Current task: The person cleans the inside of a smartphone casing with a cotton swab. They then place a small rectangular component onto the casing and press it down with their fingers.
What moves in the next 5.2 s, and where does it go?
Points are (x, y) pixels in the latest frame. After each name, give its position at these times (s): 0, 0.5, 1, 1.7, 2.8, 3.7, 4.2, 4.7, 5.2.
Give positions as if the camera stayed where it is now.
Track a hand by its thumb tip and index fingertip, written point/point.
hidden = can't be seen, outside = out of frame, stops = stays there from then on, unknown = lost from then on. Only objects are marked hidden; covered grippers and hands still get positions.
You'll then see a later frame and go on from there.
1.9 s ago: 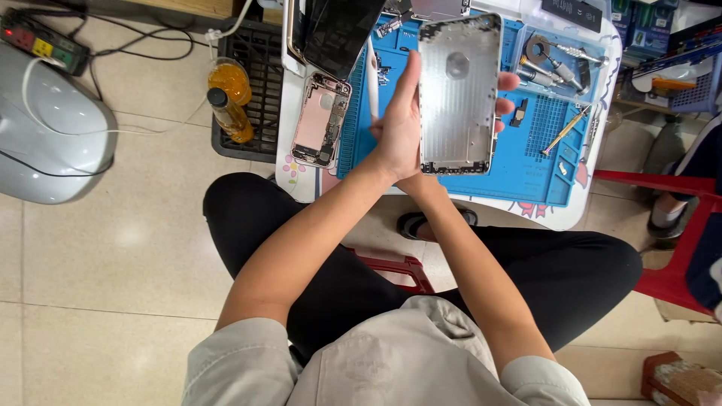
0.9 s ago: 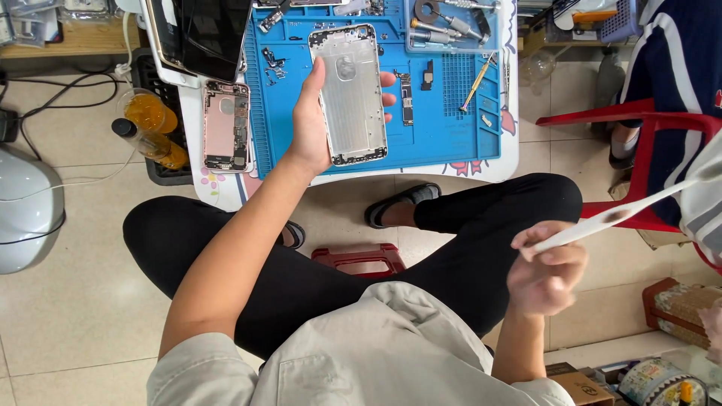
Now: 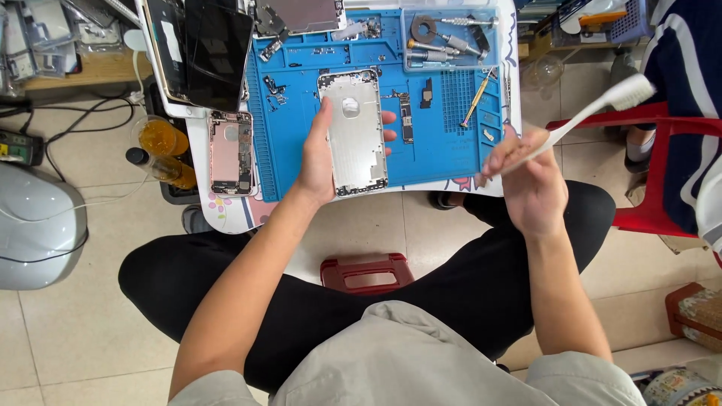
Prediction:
silver phone back casing: (354, 132) (348, 123) (352, 128) (360, 143) (357, 140) (324, 119) (285, 116) (240, 103) (194, 116)
white toothbrush: (573, 123) (437, 127) (433, 113) (409, 117) (424, 117) (397, 159) (382, 146) (405, 142) (311, 143)
left hand: (329, 97)/(380, 101) (365, 97)/(359, 96) (343, 102)/(362, 92) (336, 104)/(389, 113) (334, 103)/(387, 114) (285, 91)/(343, 85) (233, 113)/(286, 73) (173, 106)/(215, 51) (85, 116)/(102, 77)
right hand: (536, 158)/(521, 143) (438, 126)/(427, 125) (433, 120)/(425, 110) (411, 123)/(403, 109) (427, 118)/(417, 108) (405, 160)/(392, 154) (392, 158)/(381, 142) (420, 152)/(418, 126) (321, 169)/(310, 159)

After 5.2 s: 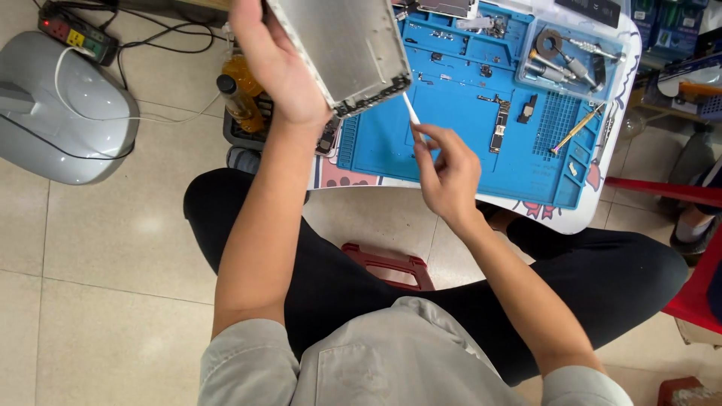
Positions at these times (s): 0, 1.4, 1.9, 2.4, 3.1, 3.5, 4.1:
silver phone back casing: (342, 43) (464, 84) (499, 75) (470, 97) (449, 98) (455, 107) (458, 115)
white toothbrush: (412, 113) (363, 56) stops
small black rectangular component: hidden hidden hidden hidden hidden (591, 18) (523, 140)
left hand: (244, 6)/outside (455, 65)/(465, 42) (466, 53)/(473, 27) (446, 85)/(449, 68) (424, 93)/(421, 62) (432, 101)/(431, 76) (434, 106)/(436, 87)
right hand: (420, 141)/(412, 128) (512, 122)/(503, 117) (554, 72)/(537, 76) (545, 28)/(545, 17) (549, 20)/(550, 18) (622, 2)/(606, 12) (538, 127)/(532, 127)

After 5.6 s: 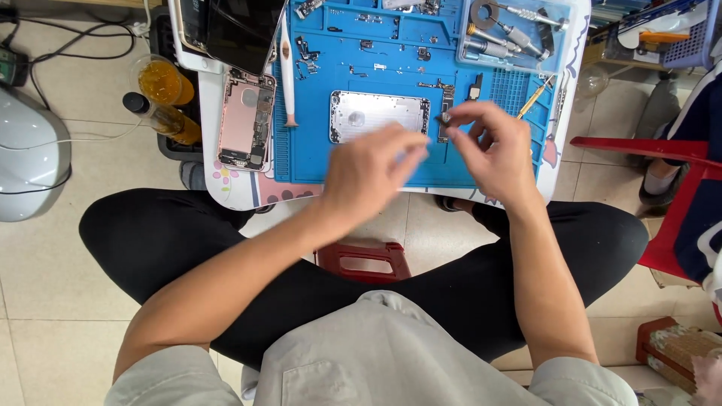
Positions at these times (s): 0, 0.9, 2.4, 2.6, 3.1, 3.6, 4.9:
small black rectangular component: (442, 123) (434, 148) (487, 104) (445, 119) (407, 120) (403, 101) (407, 99)
left hand: (422, 153)/(426, 148) (428, 146)/(434, 145) (413, 103)/(418, 102) (425, 128)/(418, 125) (403, 116)/(409, 125) (381, 144)/(383, 96) (380, 145)/(370, 109)
right hand: (450, 127)/(448, 112) (447, 147)/(439, 151) (496, 104)/(492, 106) (455, 118)/(452, 121) (417, 118)/(408, 123) (414, 101)/(407, 100) (418, 97)/(414, 94)

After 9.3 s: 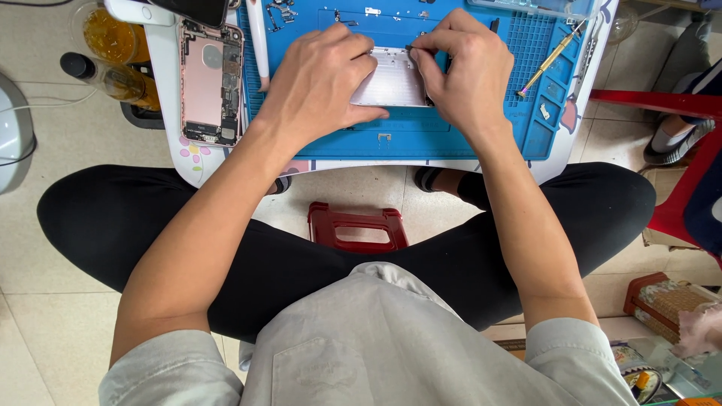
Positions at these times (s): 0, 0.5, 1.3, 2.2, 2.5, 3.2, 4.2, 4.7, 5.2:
small black rectangular component: (410, 50) (406, 50) (406, 49) (462, 25) hidden hidden hidden hidden hidden
left hand: (385, 116)/(365, 66) (384, 116)/(367, 63) (387, 114)/(367, 64) (392, 128)/(368, 68) (389, 113)/(373, 67) (390, 115)/(375, 75) (357, 143)/(346, 110) (195, 280)/(197, 237) (185, 258)/(194, 219)
right hand: (421, 45)/(411, 47) (415, 45)/(409, 45) (414, 45)/(410, 47) (469, 21)/(469, 27) (561, 66)/(558, 59) (559, 165)/(561, 169) (571, 212)/(563, 218) (582, 190)/(571, 192) (578, 211)/(567, 205)

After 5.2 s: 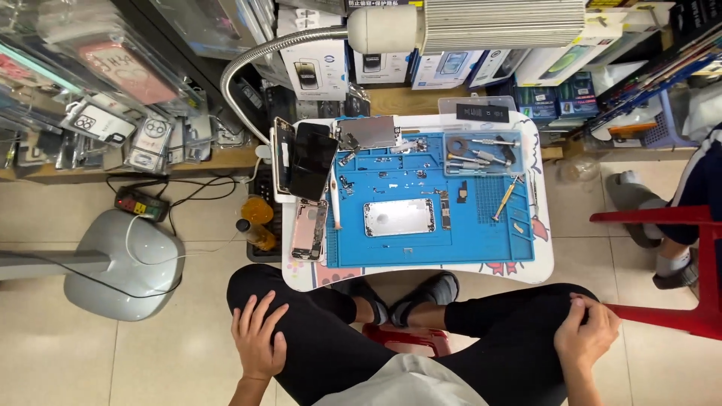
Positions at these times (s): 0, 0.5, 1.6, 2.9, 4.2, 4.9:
left hand: (280, 332)/(288, 307) (279, 333)/(283, 309) (323, 363)/(324, 344) (323, 339)/(325, 329) outside outside
right hand: (582, 304)/(573, 300) (567, 287)/(559, 283) (581, 303)/(576, 300) (564, 286)/(561, 279) (585, 254)/(572, 249) (582, 241)/(572, 243)

